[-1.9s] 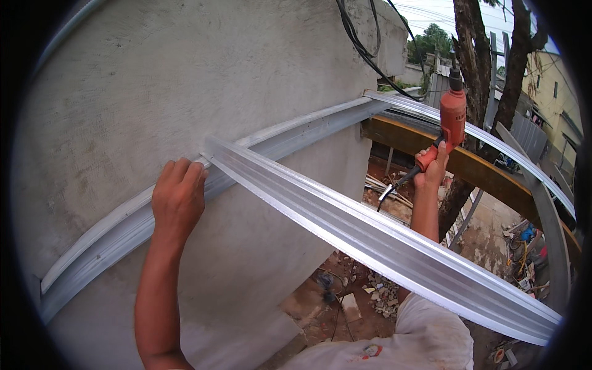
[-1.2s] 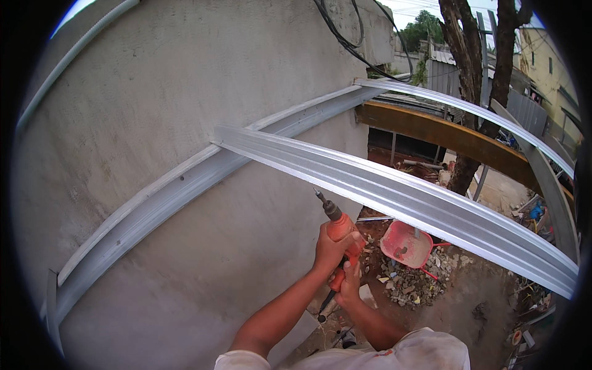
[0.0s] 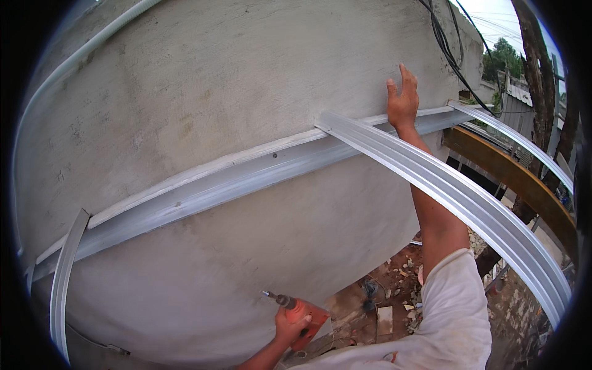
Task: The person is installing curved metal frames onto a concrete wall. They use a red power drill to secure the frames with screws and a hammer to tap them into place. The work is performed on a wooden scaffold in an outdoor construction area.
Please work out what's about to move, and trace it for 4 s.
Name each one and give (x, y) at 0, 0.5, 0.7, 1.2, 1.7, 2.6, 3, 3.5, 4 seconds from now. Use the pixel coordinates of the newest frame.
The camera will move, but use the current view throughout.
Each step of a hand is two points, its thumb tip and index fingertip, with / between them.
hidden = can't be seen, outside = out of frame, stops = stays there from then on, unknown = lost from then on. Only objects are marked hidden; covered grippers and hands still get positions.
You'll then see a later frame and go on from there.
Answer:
red power drill: (302, 317) (290, 328) (289, 335) (293, 339) outside outside outside outside outside
left hand: (309, 317)/(297, 305) (294, 328)/(283, 316) (293, 335)/(280, 323) (297, 340)/(283, 325) outside outside outside outside outside
right hand: (387, 81)/(402, 66) (389, 80)/(405, 65) (388, 80)/(403, 64) (383, 210)/(389, 199) (343, 359)/(343, 351) (245, 368)/outside outside outside/(364, 367) outside

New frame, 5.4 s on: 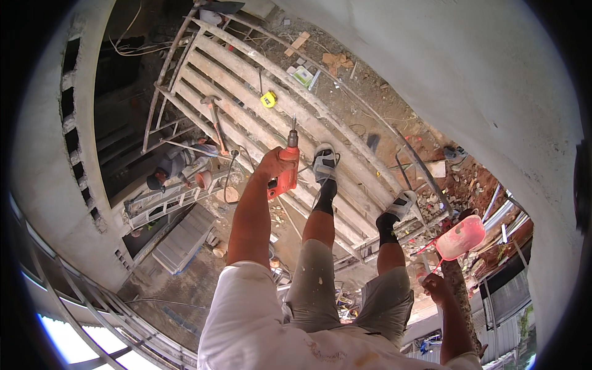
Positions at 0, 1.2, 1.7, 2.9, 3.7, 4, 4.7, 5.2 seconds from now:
red power drill: (287, 168) (303, 150) (304, 152) hidden hidden hidden hidden hidden
claw hammer with orange and black grip: (217, 125) (217, 125) (218, 126) (426, 205) (457, 260) (515, 284) hidden hidden
left hand: (295, 166)/(287, 157) (304, 143)/(293, 130) (231, 149)/(221, 148) (373, 225)/(377, 210) unknown
right hand: (422, 286)/(424, 286) (402, 218)/(404, 218) (408, 211)/(410, 211) (392, 200)/(404, 194) (432, 264)/(438, 255) (484, 294)/(493, 282) unknown

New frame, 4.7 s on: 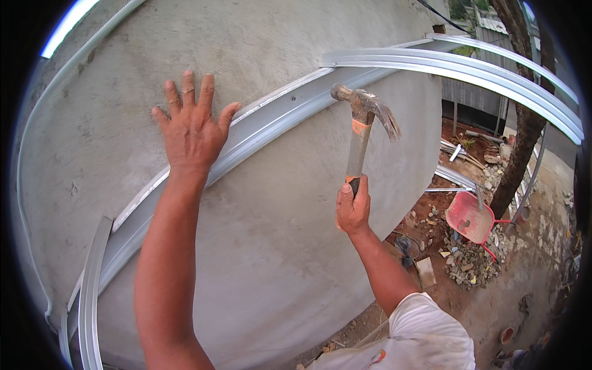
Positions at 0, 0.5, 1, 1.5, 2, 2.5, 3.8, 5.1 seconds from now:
claw hammer with orange and black grip: (357, 153) (338, 131) (344, 144) (317, 152) (310, 157) (314, 150) (405, 179) (380, 238)
left hand: (233, 106)/(206, 77) (233, 104)/(207, 75) (246, 98)/(223, 67) (240, 96)/(222, 68) (237, 97)/(223, 69) (237, 92)/(224, 65) unknown
right hand: (345, 185)/(344, 180) (331, 158)/(336, 158) (332, 174)/(337, 172) (307, 195)/(315, 184) (295, 197)/(301, 187) (300, 188)/(308, 178) (333, 194)/(341, 185) (364, 265)/(369, 256)

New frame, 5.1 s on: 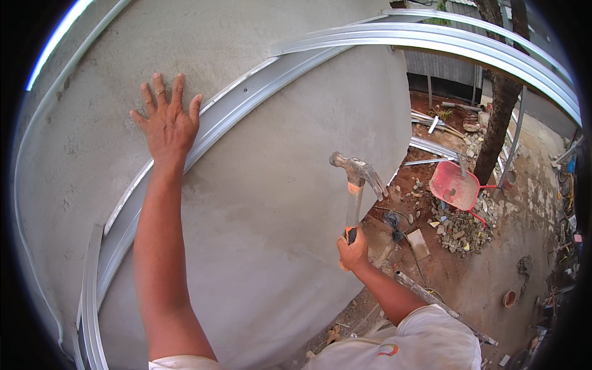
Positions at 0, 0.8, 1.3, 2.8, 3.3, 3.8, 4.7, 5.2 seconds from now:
claw hammer with orange and black grip: (352, 211) (356, 262) (362, 276) (369, 296) (360, 301) (351, 292) (335, 319) (335, 361)
left hand: (195, 99)/(177, 78) (230, 119)/(221, 82) (230, 122)/(215, 87) unknown
right hand: (340, 238)/(344, 230) (363, 286)/(364, 277) (371, 297)/(370, 287) (376, 312)/(376, 303) (368, 315)/(366, 307) (365, 308)/(360, 298) (354, 329)/(349, 323) (347, 368)/(334, 357)

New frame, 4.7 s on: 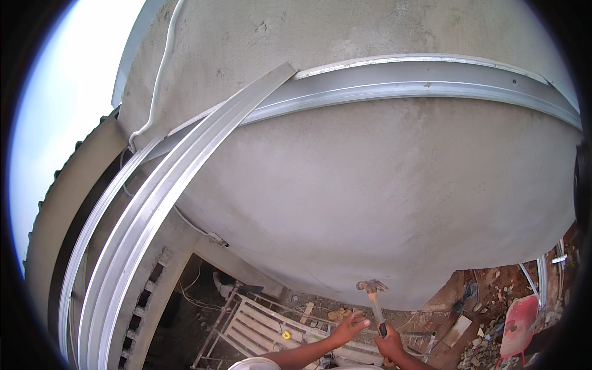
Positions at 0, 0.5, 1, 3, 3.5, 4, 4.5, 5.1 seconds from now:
claw hammer with orange and black grip: (378, 316) (332, 341) (298, 348) outside outside outside (276, 362) (290, 359)
left hand: (367, 320)/(361, 312) (331, 323)/(329, 324) (300, 342)/(300, 343) outside outside (276, 343)/(273, 344) (277, 362)/(273, 364) (291, 357)/(286, 358)
right hand: (377, 338)/(380, 330) (330, 353)/(335, 337) (350, 318)/(352, 305) unknown

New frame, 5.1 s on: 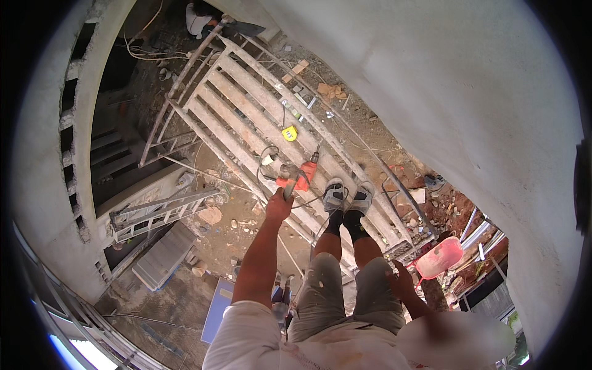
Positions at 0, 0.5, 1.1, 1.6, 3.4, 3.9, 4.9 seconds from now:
red power drill: (306, 174) (306, 174) (306, 174) (304, 174) (434, 252) (487, 306) (507, 340)
claw hammer with orange and black grip: (287, 191) (262, 129) (253, 133) (253, 131) hidden hidden hidden
left hand: (293, 197)/(284, 191) (267, 133)/(260, 131) (275, 134)/(266, 124) (313, 177)/(299, 166) (419, 222)/(419, 211) (484, 273)/(480, 257) (513, 331)/(521, 308)
right hand: (387, 274)/(394, 260) (375, 279)/(385, 267) (375, 279)/(385, 267) (372, 282)/(382, 269) (411, 292)/(418, 278) (464, 298)/(472, 279) (478, 308)/(489, 292)

